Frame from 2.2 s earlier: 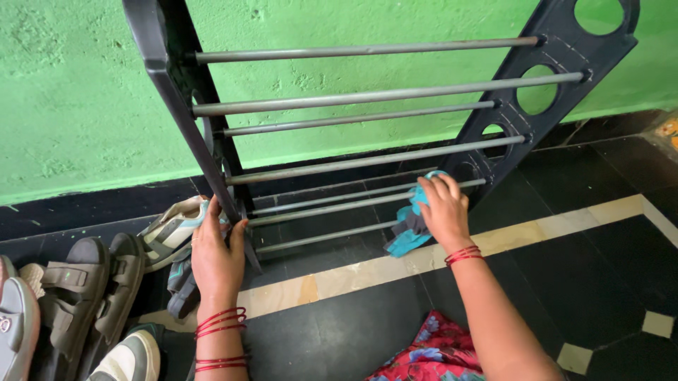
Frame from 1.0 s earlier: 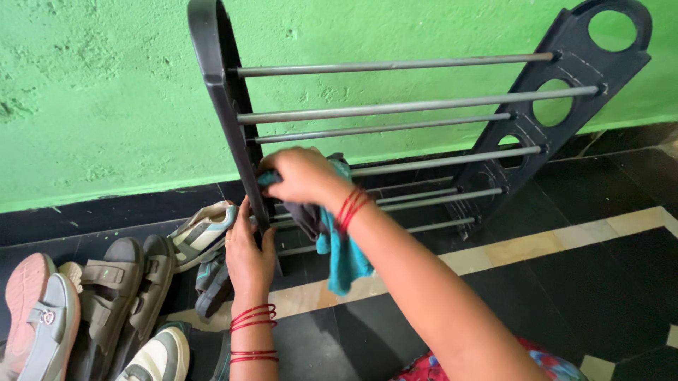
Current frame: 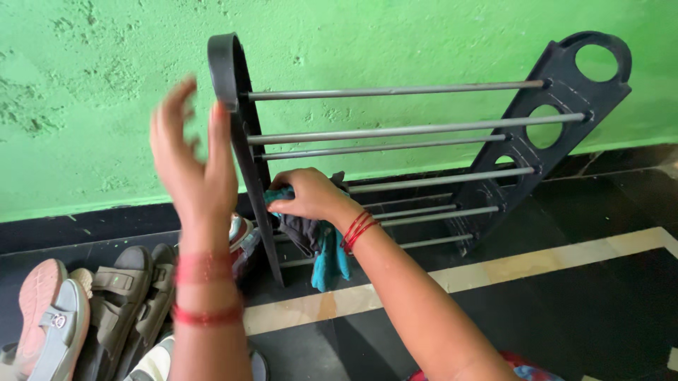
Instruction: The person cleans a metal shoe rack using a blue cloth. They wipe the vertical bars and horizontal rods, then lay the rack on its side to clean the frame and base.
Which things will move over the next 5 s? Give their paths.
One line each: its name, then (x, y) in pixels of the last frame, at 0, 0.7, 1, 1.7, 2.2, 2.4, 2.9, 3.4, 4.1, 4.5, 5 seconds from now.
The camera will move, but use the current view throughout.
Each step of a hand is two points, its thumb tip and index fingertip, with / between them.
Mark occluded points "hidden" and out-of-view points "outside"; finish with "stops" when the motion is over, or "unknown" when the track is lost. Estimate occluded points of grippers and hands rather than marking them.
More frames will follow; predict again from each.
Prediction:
blue and grey cloth: (316, 231) (327, 215) (359, 213) (432, 211) (461, 209) (454, 195) (321, 171) (300, 199) (347, 179) (395, 178) (454, 177)
left hand: (219, 112)/(194, 91) (233, 62)/(244, 36) (219, 65)/(235, 38) (205, 68)/(214, 39) (221, 36)/(227, 34) (218, 40)/(226, 33) (230, 44)/(231, 33) (228, 44)/(231, 33) (229, 46)/(229, 33) (227, 47)/(229, 34) (230, 56)/(230, 41)
right hand: (271, 211)/(274, 191) (290, 204)/(292, 183) (333, 201)/(333, 179) (415, 194)/(417, 171) (456, 182)/(454, 166) (454, 158)/(457, 138) (260, 160)/(248, 125) (249, 145)/(248, 134) (304, 156)/(307, 127) (357, 151)/(365, 123) (443, 153)/(456, 113)

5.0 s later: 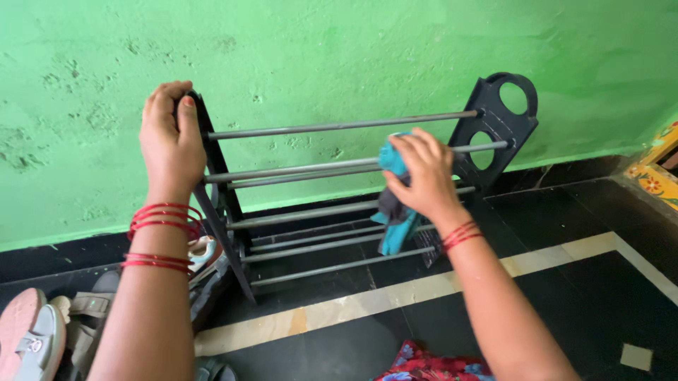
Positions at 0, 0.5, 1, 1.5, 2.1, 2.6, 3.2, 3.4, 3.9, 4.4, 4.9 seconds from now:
blue and grey cloth: (398, 196) (327, 138) (298, 167) (342, 165) (407, 161) (437, 163) (459, 171) (459, 171) (457, 170) (362, 167) (262, 152)
left hand: (185, 102)/(186, 88) (181, 107)/(175, 92) (183, 110)/(175, 96) (182, 111)/(173, 98) (182, 110)/(173, 98) (180, 109)/(171, 97) (178, 107)/(170, 97) (177, 108)/(171, 97) (177, 109)/(170, 97) (176, 113)/(170, 100) (157, 122)/(163, 103)
right hand: (388, 174)/(394, 139) (307, 95)/(302, 69) (228, 150)/(224, 134) (289, 144)/(282, 129) (369, 135)/(364, 120) (410, 132)/(406, 113) (445, 129)/(442, 108) (455, 126)/(452, 109) (452, 120)/(443, 112) (322, 140)/(313, 134) (252, 96)/(266, 76)

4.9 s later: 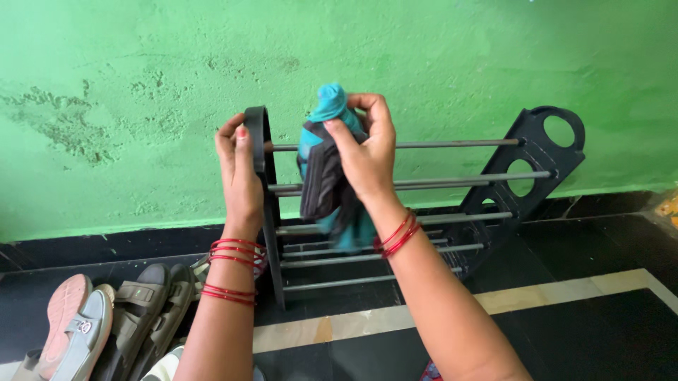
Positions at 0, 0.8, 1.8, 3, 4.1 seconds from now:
blue and grey cloth: (333, 169) (266, 206) (249, 178) (279, 298) (307, 270)
left hand: (243, 136)/(245, 119) (222, 173)/(225, 164) (243, 137)/(240, 128) (261, 273)/(259, 267) (253, 266)/(260, 252)
right hand: (330, 120)/(344, 104) (259, 94)/(247, 109) (251, 107)/(249, 107) (276, 272)/(283, 260) (321, 263)/(312, 248)

